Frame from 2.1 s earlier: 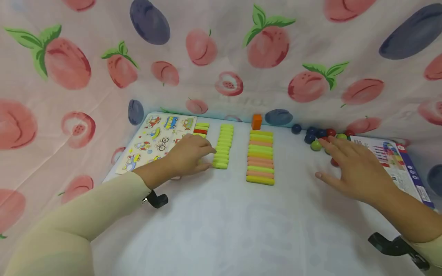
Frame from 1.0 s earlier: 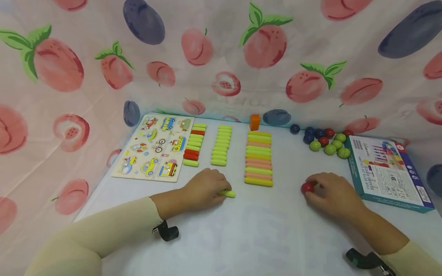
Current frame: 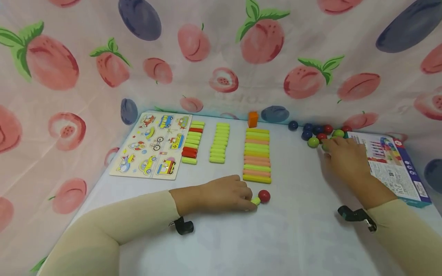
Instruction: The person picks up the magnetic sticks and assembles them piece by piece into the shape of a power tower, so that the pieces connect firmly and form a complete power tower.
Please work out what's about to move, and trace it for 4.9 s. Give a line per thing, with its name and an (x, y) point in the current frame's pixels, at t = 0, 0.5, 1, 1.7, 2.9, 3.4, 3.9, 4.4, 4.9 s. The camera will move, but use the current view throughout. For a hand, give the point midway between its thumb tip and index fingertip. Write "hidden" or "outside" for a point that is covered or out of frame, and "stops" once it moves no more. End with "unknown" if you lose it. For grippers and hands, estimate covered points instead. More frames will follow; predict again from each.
short light green magnetic stick: (256, 202) (255, 213) (255, 199) (259, 196) (224, 199) (222, 200) (231, 200) stops
short light green magnetic stick: (217, 160) (217, 160) (217, 160) (217, 160) (217, 160) (218, 163) (225, 180) (224, 185) (223, 188)
red magnetic ball: (264, 196) hidden hidden hidden (221, 186) (213, 191) (217, 196) (216, 200) (215, 205)
green magnetic ball: (326, 147) (328, 148) (316, 163) (266, 199) (227, 216) hidden hidden hidden (244, 202)
left hand: (251, 211) (252, 210) (253, 198) (256, 196) (218, 171) (216, 163) (224, 183) (222, 186) (223, 193)
right hand: (322, 150) (332, 150) (313, 164) (266, 197) (224, 166) (229, 206) (238, 204) stops

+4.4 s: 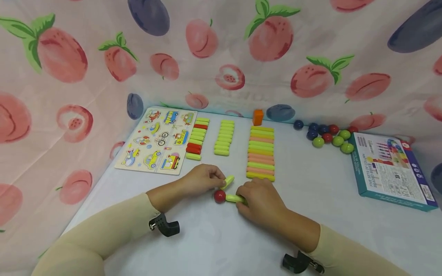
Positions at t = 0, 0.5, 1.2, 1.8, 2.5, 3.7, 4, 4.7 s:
short light green magnetic stick: (234, 199) (234, 201) (240, 204) (236, 202) (236, 202) (241, 204) hidden hidden
short light green magnetic stick: (228, 182) (227, 185) (227, 208) (221, 205) (221, 205) (242, 220) (259, 215) (268, 219)
short light green magnetic stick: (222, 153) (222, 153) (222, 153) (223, 153) (229, 190) (229, 218) (252, 227) (261, 230)
red magnetic ball: (220, 196) (218, 201) (237, 221) (231, 218) (231, 218) (254, 209) (255, 199) hidden
green magnetic ball: hidden (247, 200) (242, 190) (239, 188) (240, 188) hidden hidden (244, 230)
green magnetic ball: (318, 142) (318, 142) (318, 142) (318, 142) (318, 142) (318, 142) (318, 142) (313, 157)
left hand: (226, 183) (227, 189) (227, 208) (222, 156) (226, 189) (231, 211) (249, 225) (267, 214)
right hand: (241, 201) (240, 201) (247, 190) (238, 188) (241, 188) (265, 178) (314, 148) (312, 159)

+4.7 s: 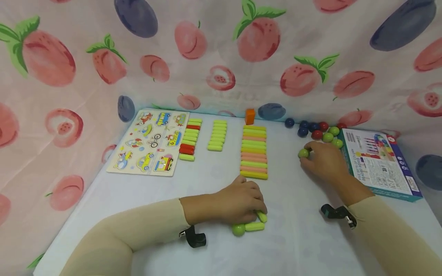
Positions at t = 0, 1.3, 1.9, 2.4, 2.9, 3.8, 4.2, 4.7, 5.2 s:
short light green magnetic stick: hidden hidden hidden hidden (234, 198) (235, 194) (235, 194) (235, 194) (254, 217)
short light green magnetic stick: (262, 216) (251, 201) (249, 194) (249, 194) (248, 194) (250, 196) (250, 196) (250, 196) (250, 201)
short light green magnetic stick: (255, 227) (251, 216) (251, 211) (247, 207) (245, 209) (243, 208) (243, 208) (243, 208) (265, 206)
short light green magnetic stick: (215, 148) (215, 148) (215, 148) (215, 148) (215, 148) (217, 148) (217, 160) (243, 175) (238, 205)
red magnetic ball: hidden hidden (238, 183) (238, 183) (237, 184) (243, 183) (243, 183) (243, 183) (240, 211)
green magnetic ball: (238, 228) hidden hidden hidden (230, 212) (227, 207) (227, 207) (227, 207) (270, 223)
green magnetic ball: (303, 154) (262, 204) (260, 205) (260, 205) (259, 206) (258, 208) (258, 208) (258, 208) (261, 190)
left hand: (260, 212) (249, 219) (249, 213) (244, 209) (239, 185) (217, 153) (219, 158) (244, 175) (240, 210)
right hand: (303, 156) (262, 204) (263, 205) (262, 205) (258, 207) (258, 209) (258, 209) (258, 210) (265, 191)

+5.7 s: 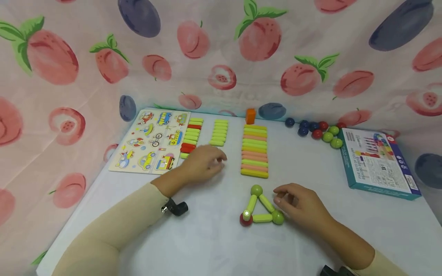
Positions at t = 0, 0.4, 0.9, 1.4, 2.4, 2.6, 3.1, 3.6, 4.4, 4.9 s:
short light green magnetic stick: (262, 219) (262, 218) (260, 218) (267, 216) (262, 201) (262, 201) (262, 201) (262, 201) (255, 199) (255, 199)
short light green magnetic stick: (251, 204) (251, 204) (248, 204) (251, 213) stops
short light green magnetic stick: (267, 204) (267, 203) (262, 201) (260, 201) (247, 201) (247, 201) (247, 201) (247, 201) (241, 203) (241, 203)
short light green magnetic stick: (247, 215) (247, 215) (243, 217) (261, 228) (277, 212) (277, 212) (277, 212) (277, 212) (273, 206) (273, 207)
short light green magnetic stick: (217, 143) (217, 148) (253, 180) (245, 190) (238, 210) (238, 210) (238, 210) (238, 210) (236, 215) (236, 216)
short light green magnetic stick: (218, 139) (218, 139) (218, 139) (218, 139) (221, 140) (220, 141) (242, 156) (255, 179) (246, 183) (246, 183)
red magnetic ball: (246, 220) (246, 220) (243, 221) (258, 230) (272, 215) (272, 215) (272, 215) (272, 215) (268, 210) (267, 211)
green magnetic ball: (278, 218) (278, 216) (275, 212) (275, 203) (253, 188) (253, 188) (253, 188) (253, 188) (244, 189) (244, 189)
green magnetic ball: (257, 190) (257, 190) (251, 190) (245, 199) (240, 216) (240, 216) (240, 216) (240, 216) (238, 220) (238, 220)
green magnetic ball: (336, 143) (336, 143) (336, 143) (336, 143) (336, 143) (336, 143) (336, 143) (336, 143) (336, 143) (325, 141)
left hand: (228, 165) (218, 148) (254, 180) (248, 196) (220, 144) (220, 144) (242, 159) (255, 180) (246, 182) (242, 179)
right hand: (273, 196) (272, 212) (268, 211) (274, 203) (281, 213) (277, 215) (269, 215) (267, 214) (266, 209) unknown

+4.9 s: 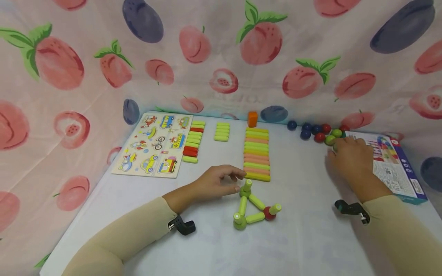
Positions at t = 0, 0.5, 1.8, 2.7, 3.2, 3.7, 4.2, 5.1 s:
short light green magnetic stick: (256, 202) (256, 202) (260, 209) (261, 210) (261, 210) (257, 211) (247, 213) (263, 230)
short light green magnetic stick: (255, 218) (255, 218) (273, 216) (275, 217) (275, 217) (271, 215) (259, 208) (260, 212)
short light green magnetic stick: (242, 206) (242, 206) (266, 229) (268, 232) (268, 232) (268, 231) (265, 223) (274, 219)
short light green magnetic stick: (275, 209) (275, 209) (268, 193) (268, 195) (270, 198) (263, 196) (245, 196) hidden
short light green magnetic stick: (238, 219) (238, 219) (290, 230) (292, 233) (292, 233) (287, 243) (280, 213) (272, 196)
short light green magnetic stick: (247, 186) (248, 186) (251, 224) (253, 227) (253, 227) (252, 229) (250, 234) (281, 236)
red magnetic ball: (269, 214) (269, 214) (264, 200) (266, 203) (266, 203) (262, 202) (245, 201) (245, 225)
green magnetic ball: (245, 192) (245, 192) (248, 228) (250, 231) (250, 231) (250, 233) (249, 237) (278, 239)
green magnetic ball: (240, 223) (240, 223) (283, 231) (285, 234) (285, 234) (283, 229) (273, 217) (270, 204)
green magnetic ball: (328, 144) (317, 143) (253, 216) (256, 220) (256, 220) (255, 221) (252, 226) (287, 230)
red magnetic ball: (319, 137) hidden (318, 137) (298, 156) (273, 187) (265, 187) (245, 187) (248, 217)
left hand: (243, 182) (249, 187) (244, 226) (268, 196) (269, 198) (262, 200) (247, 200) (259, 191)

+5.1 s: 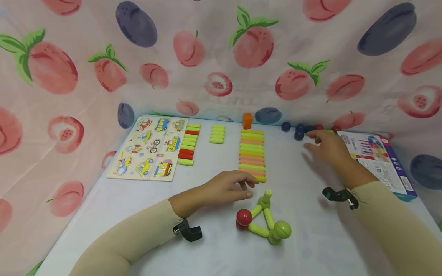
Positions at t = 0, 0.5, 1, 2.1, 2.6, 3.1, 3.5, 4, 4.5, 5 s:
short light green magnetic stick: (259, 230) (259, 230) (259, 230) (259, 230) (249, 217) (235, 207) stops
short light green magnetic stick: (255, 212) (255, 212) (255, 212) (255, 212) (239, 201) (228, 193) stops
short light green magnetic stick: (269, 219) (269, 219) (269, 219) (269, 219) (253, 202) (241, 194) stops
short light green magnetic stick: (267, 196) (268, 196) (267, 196) (266, 198) (243, 184) (235, 176) stops
short light green magnetic stick: (277, 235) (277, 235) (277, 235) (277, 235) (265, 212) (250, 206) stops
red magnetic ball: (241, 225) (241, 225) (241, 225) (241, 225) (231, 220) (219, 207) stops
green magnetic ball: (274, 238) (274, 238) (274, 238) (274, 238) (263, 215) (249, 210) stops
green magnetic ball: (264, 202) (264, 202) (264, 202) (264, 202) (244, 190) (236, 182) stops
green magnetic ball: (282, 229) (282, 229) (282, 229) (282, 229) (269, 205) (252, 197) stops
red magnetic ball: (244, 217) (244, 217) (244, 217) (244, 217) (235, 212) (218, 197) stops
dark blue magnetic ball: (299, 135) (299, 137) (277, 169) (269, 189) (244, 175) (236, 166) stops
long yellow magnetic stick: (258, 179) (258, 179) (258, 179) (258, 179) (258, 179) (258, 179) (247, 179) (248, 181) (241, 187) (243, 188)
left hand: (254, 192) (270, 199) (269, 199) (264, 202) (243, 190) (235, 180) stops

